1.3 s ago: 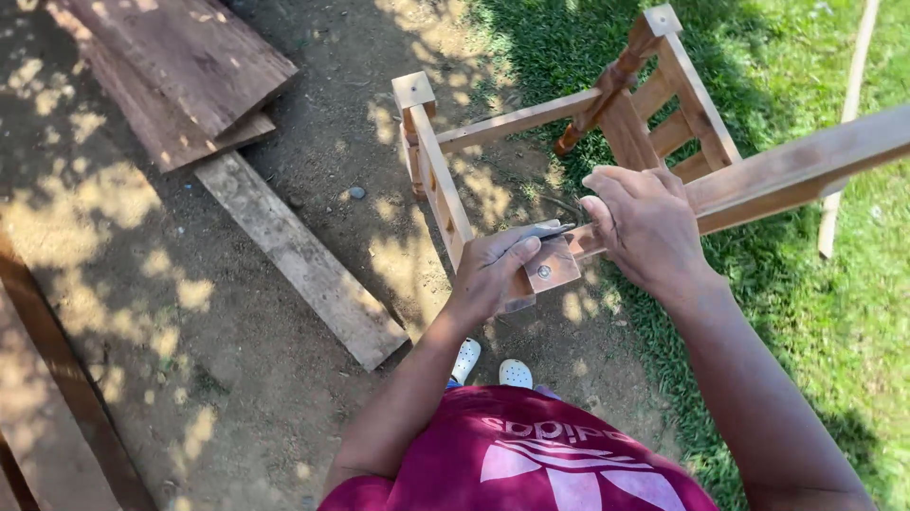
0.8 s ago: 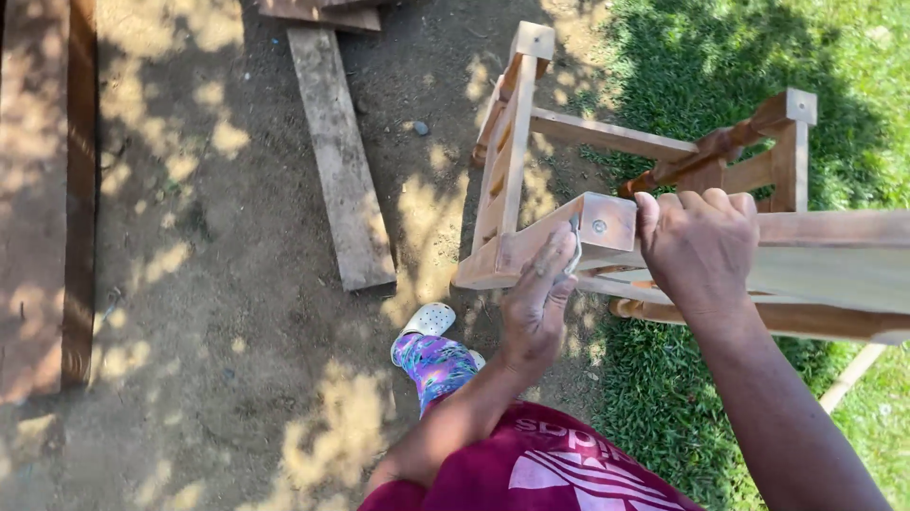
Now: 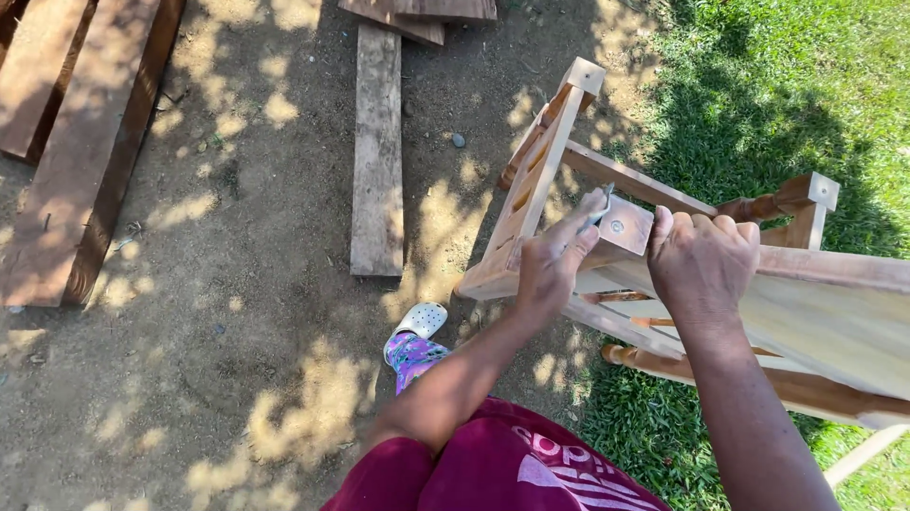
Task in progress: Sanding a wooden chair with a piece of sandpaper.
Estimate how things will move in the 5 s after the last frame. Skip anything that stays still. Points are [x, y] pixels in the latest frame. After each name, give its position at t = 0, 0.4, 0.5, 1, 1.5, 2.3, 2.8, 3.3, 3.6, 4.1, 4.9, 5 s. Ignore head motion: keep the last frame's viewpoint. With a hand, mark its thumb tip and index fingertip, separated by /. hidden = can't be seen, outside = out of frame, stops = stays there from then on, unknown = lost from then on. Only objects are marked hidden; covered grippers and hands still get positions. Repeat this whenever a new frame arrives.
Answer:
folded grey sandpaper: [601, 203] [608, 204] [600, 220] [590, 234] [603, 239] [574, 257] [482, 218] [547, 169] [567, 222] [542, 235] [581, 234] [560, 234]
left hand: [589, 239]/[593, 208] [595, 226]/[602, 196] [591, 248]/[597, 216] [584, 255]/[589, 221] [602, 264]/[606, 228] [561, 270]/[571, 267] [479, 223]/[486, 213] [537, 180]/[553, 168] [552, 219]/[571, 226] [537, 233]/[546, 244] [564, 223]/[584, 240] [548, 229]/[563, 244]
right hand: [660, 209]/[676, 248] [660, 213]/[675, 251] [661, 214]/[675, 252] [670, 216]/[684, 246] [670, 215]/[683, 247] [674, 222]/[689, 253] [622, 207]/[629, 199] [610, 209]/[615, 214] [610, 190]/[609, 204] [611, 183]/[605, 202] [618, 140]/[610, 172] [618, 139]/[609, 172]

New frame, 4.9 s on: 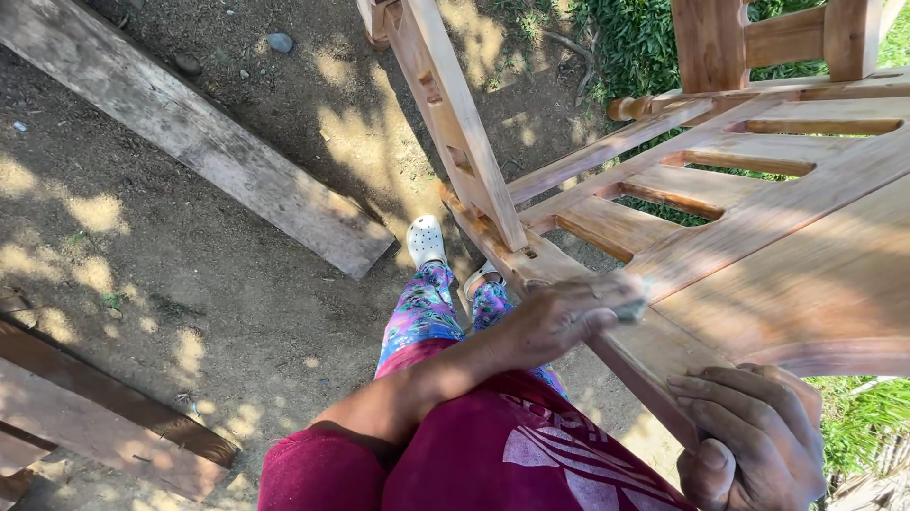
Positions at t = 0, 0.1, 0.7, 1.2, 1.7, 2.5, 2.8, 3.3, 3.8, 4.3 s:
folded grey sandpaper: [628, 305] [583, 267] [556, 280] [522, 272] [517, 265] [391, 310] [408, 309] [469, 322] [469, 244] [465, 244]
left hand: [605, 316]/[629, 291] [572, 288]/[590, 267] [549, 304]/[563, 280] [508, 297]/[521, 270] [500, 282]/[510, 258] [387, 324]/[365, 294] [414, 323]/[393, 296] [471, 337]/[449, 299] [448, 288]/[389, 236] [454, 259]/[464, 218]
right hand: [710, 431]/[694, 401] [713, 437]/[694, 402] [719, 441]/[709, 417] [761, 432]/[755, 398] [770, 431]/[759, 402] [699, 413]/[703, 399] [691, 414]/[697, 402] [512, 340]/[519, 296] [498, 252]/[520, 240] [503, 257]/[516, 242]

